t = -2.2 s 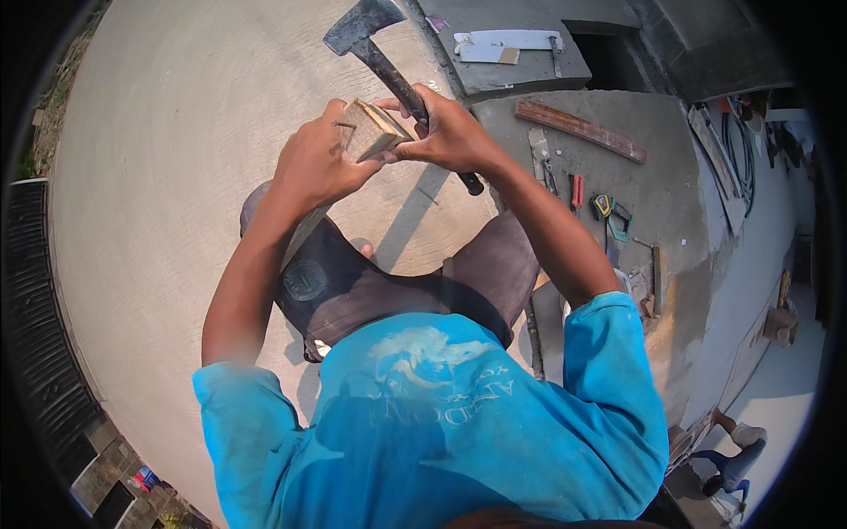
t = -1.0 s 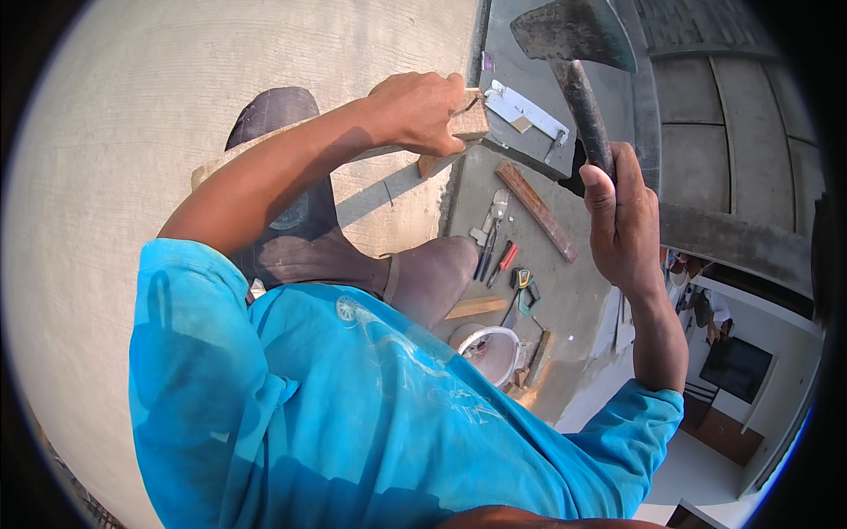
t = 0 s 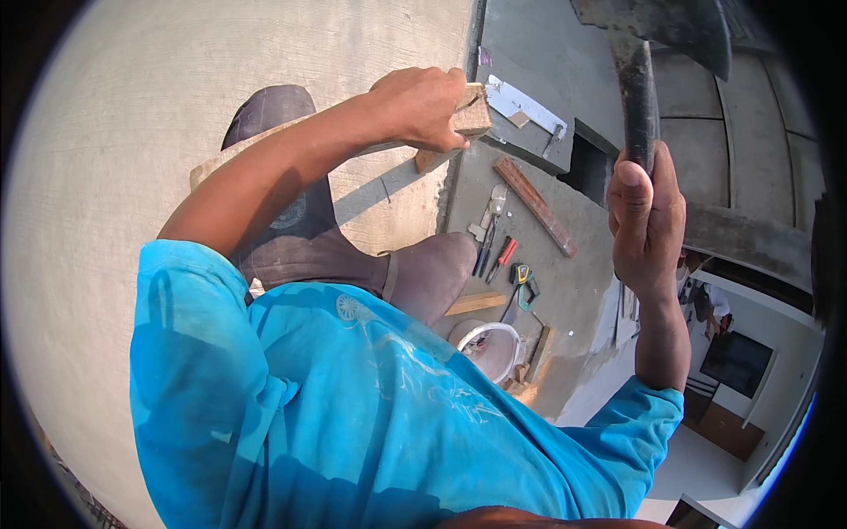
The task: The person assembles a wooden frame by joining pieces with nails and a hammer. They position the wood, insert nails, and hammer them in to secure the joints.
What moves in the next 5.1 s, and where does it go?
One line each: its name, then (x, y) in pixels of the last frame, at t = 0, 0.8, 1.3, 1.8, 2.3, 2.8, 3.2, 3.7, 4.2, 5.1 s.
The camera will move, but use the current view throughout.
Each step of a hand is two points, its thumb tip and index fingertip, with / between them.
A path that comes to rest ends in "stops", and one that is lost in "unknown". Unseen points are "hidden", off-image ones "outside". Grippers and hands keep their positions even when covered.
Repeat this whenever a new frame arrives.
hatchet with dark handle: (638, 93) (565, 163) (481, 114) (489, 116) (481, 109) (591, 129) (593, 120) (715, 147) (743, 282) (718, 292)
pale cement-stained wooden beam: (318, 136) (343, 140) (383, 130) (364, 129) (354, 121) (342, 123) (355, 129) (358, 131) (381, 133) (384, 137)
light brown wooden beam: (431, 159) (452, 148) (437, 140) (442, 143) (441, 130) (448, 151) (445, 152) (438, 153) (447, 157) (450, 161)
left hand: (456, 142)/(438, 98) (424, 146)/(418, 93) (408, 159)/(421, 114) (418, 152)/(424, 109) (412, 141)/(417, 95) (421, 146)/(437, 93) (453, 140)/(457, 96) (459, 137)/(453, 98) (479, 148)/(475, 108) (485, 154)/(474, 113)
right hand: (636, 168)/(625, 163) (547, 212)/(546, 209) (422, 167)/(437, 118) (425, 160)/(444, 115) (416, 148)/(441, 105) (566, 172)/(559, 165) (586, 171)/(586, 164) (693, 199)/(662, 198) (784, 287)/(749, 250) (695, 289)/(667, 263)

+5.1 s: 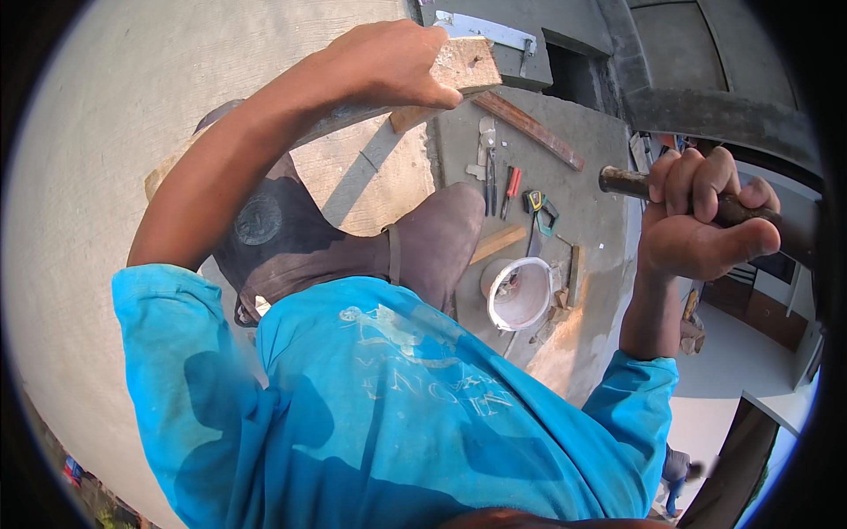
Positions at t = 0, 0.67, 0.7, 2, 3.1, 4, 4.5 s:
hatchet with dark handle: (754, 218) (752, 180) (757, 204) (416, 182) (397, 172) stops
pale cement-stained wooden beam: (331, 119) (346, 133) (348, 131) (216, 149) (94, 225) (241, 100) (279, 124)
light brown wooden beam: (410, 118) (417, 134) (420, 135) (317, 6) (253, 19) outside (277, 23)
reddish-brown wooden beam: (529, 127) (529, 127) (529, 127) (529, 127) (529, 127) (529, 127) (578, 137)
left hand: (444, 99)/(420, 58) (453, 118)/(437, 71) (453, 118)/(437, 71) outside/(210, 5) (56, 112)/(91, 97) (219, 26)/(190, 43) (262, 77)/(228, 81)
right hand: (726, 213)/(687, 181) (605, 148)/(601, 161) (606, 154)/(600, 164) (414, 162)/(418, 163) (488, 221)/(501, 221) (467, 205)/(487, 208) (484, 98)/(501, 126)

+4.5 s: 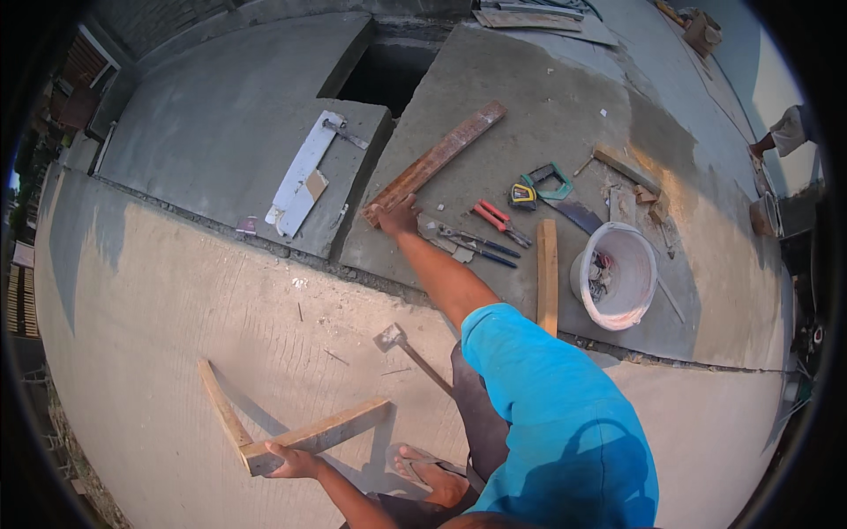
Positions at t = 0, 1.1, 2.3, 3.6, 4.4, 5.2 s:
pale cement-stained wooden beam: (318, 436) (252, 433) (167, 390) (178, 424) (181, 435) (179, 518)
light brown wooden beam: (224, 403) (192, 409) (224, 427) (216, 493) (221, 505) outside
reddish-brown wooden beam: (435, 161) (596, 135) (420, 258) (274, 498) (270, 513) outside
left hand: (267, 440)/(260, 455) (170, 448)/(189, 449) (122, 434)/(123, 409) (149, 462)/(149, 448) (158, 484)/(160, 470) (232, 455)/(173, 421)
right hand: (375, 208)/(416, 195) (561, 256)/(567, 212) (393, 254)/(417, 172) (244, 428)/(198, 359) (233, 441)/(188, 374) (235, 459)/(198, 404)

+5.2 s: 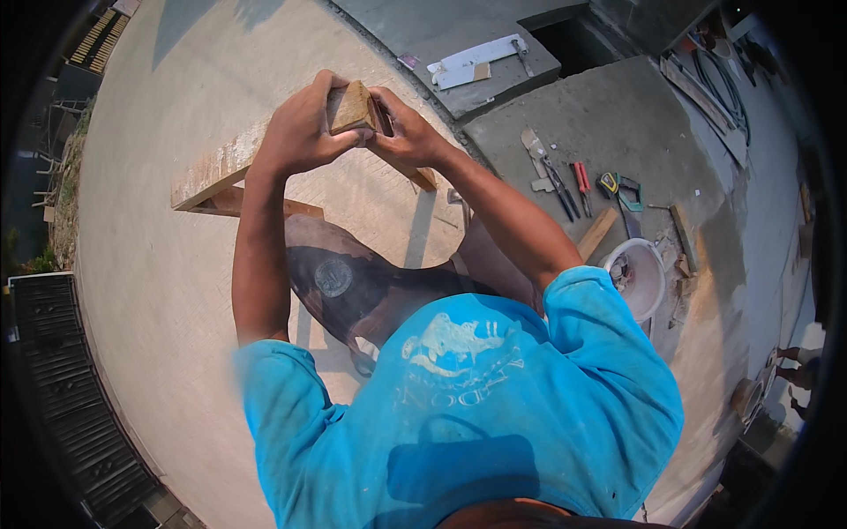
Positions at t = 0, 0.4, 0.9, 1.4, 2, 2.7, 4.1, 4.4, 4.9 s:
hatchet with dark handle: (458, 201) (458, 201) (458, 201) (458, 201) (458, 201) (458, 201) (471, 217) (470, 217) (490, 93)
pale cement-stained wooden beam: (245, 156) (249, 151) (249, 148) (259, 142) (269, 133) (277, 118) (260, 135) (262, 132) (256, 137)
light brown wooden beam: (258, 205) (272, 207) (274, 207) (278, 205) (273, 205) (263, 204) (249, 201) stops
reddish-brown wooden beam: (400, 156) (398, 149) (394, 146) (395, 142) (397, 143) (387, 133) (387, 146) stops
long steel nail: (446, 222) (446, 222) (446, 222) (446, 222) (446, 222) (440, 233) (323, 59) (327, 71) (335, 62)
left hand: (365, 133)/(344, 86) (365, 139)/(342, 90) (363, 141)/(352, 87) (352, 141)/(353, 90) (354, 132)/(362, 78) (373, 158)/(351, 59) (329, 78)/(333, 73) (332, 82)/(339, 75) (342, 73)/(349, 68)
right hand: (353, 142)/(355, 99) (351, 149)/(355, 102) (359, 152)/(364, 100) (358, 150)/(362, 103) (554, 196)/(557, 191) (449, 231)/(450, 228) (471, 225)/(495, 219) (466, 227)/(480, 218) (501, 121)/(493, 105)

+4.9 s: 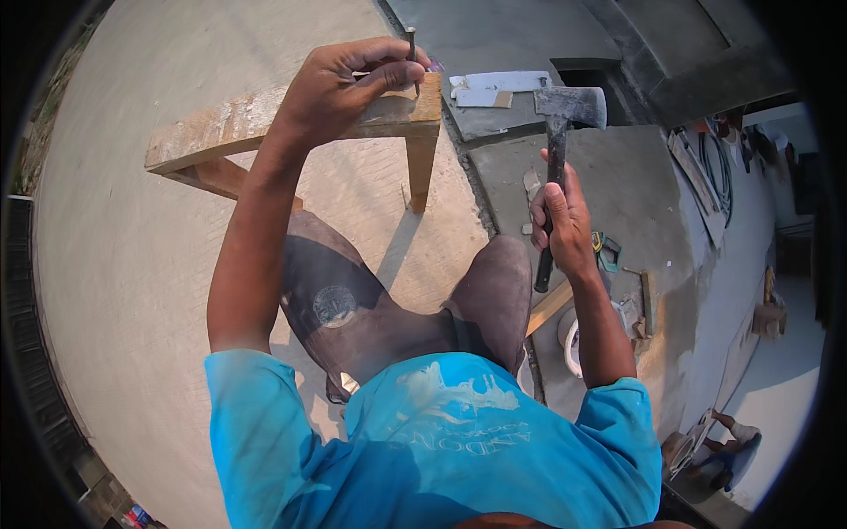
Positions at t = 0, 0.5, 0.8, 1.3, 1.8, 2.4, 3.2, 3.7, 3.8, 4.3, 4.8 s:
hatchet with dark handle: (556, 156) (539, 47) (524, 53) (584, 27) (510, 70) hidden (566, 62) (427, 98) (422, 95) (425, 102) (415, 103)
pale cement-stained wooden beam: (278, 119) (271, 116) (274, 116) (279, 115) (276, 115) (272, 120) (274, 118) (282, 108) (285, 103) (291, 104) (299, 101)
light brown wooden beam: (232, 180) (232, 180) (232, 180) (232, 180) (232, 180) (232, 180) (232, 180) (264, 188) (265, 185) (265, 186) (276, 188)
reddish-brown wooden beam: (421, 169) (421, 169) (421, 169) (421, 169) (421, 169) (421, 169) (421, 169) (428, 153) (426, 148) (422, 147) (420, 150)
long steel nail: (413, 60) (409, 53) (410, 57) (421, 61) (418, 71) (413, 71) (414, 68) (415, 82) stops
left hand: (415, 76)/(421, 71) (422, 75)/(428, 67) (421, 79)/(429, 71) (425, 86)/(435, 70) (420, 90)/(432, 72) (418, 90)/(425, 76) (426, 97)/(427, 58) (391, 147)/(404, 84) (390, 145)/(396, 89) stops
right hand: (551, 184)/(539, 159) (569, 108)/(554, 49) (550, 110)/(537, 50) (609, 88)/(589, 4) (583, 101)/(561, 34) (651, 24)/outside (566, 119)/(557, 108) (393, 163)/(426, 118) (389, 155)/(418, 114) stops

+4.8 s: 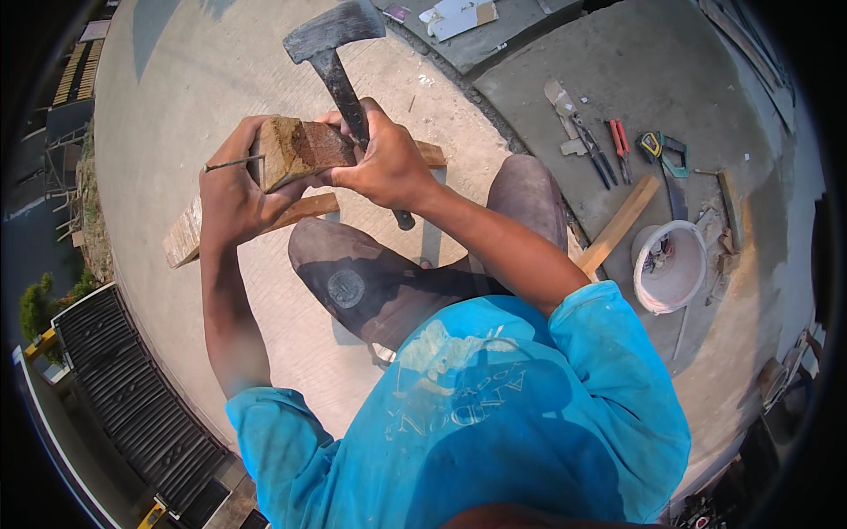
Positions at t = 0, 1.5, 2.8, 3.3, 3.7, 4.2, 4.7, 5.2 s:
hatchet with dark handle: (343, 95) (150, 87) (248, 144) (67, 88) (343, 94) (592, 143) (491, 116) (320, 130)
pale cement-stained wooden beam: (205, 212) (225, 195) (231, 185) (227, 185) (232, 184) (211, 208) (206, 215) (217, 206)
light brown wooden beam: (285, 214) (220, 258) (223, 259) (220, 259) (221, 256) (261, 229) (259, 232) (229, 256)
reddish-brown wooden beam: (357, 149) (323, 203) (334, 208) (330, 204) (339, 202) (360, 162) (358, 165) (330, 208)
left hand: (306, 177)/(285, 125) (316, 158)/(287, 123) (319, 158)/(304, 107) (312, 151)/(296, 97) (319, 150)/(299, 91) (305, 174)/(293, 118) (307, 186)/(290, 122) (307, 181)/(290, 130)
right hand: (321, 180)/(334, 122) (165, 181)/(245, 86) (214, 190)/(345, 142) (79, 185)/(260, 136) (378, 144)/(446, 127) (594, 216)/(576, 204) (519, 202)/(513, 162) (368, 188)/(399, 142)

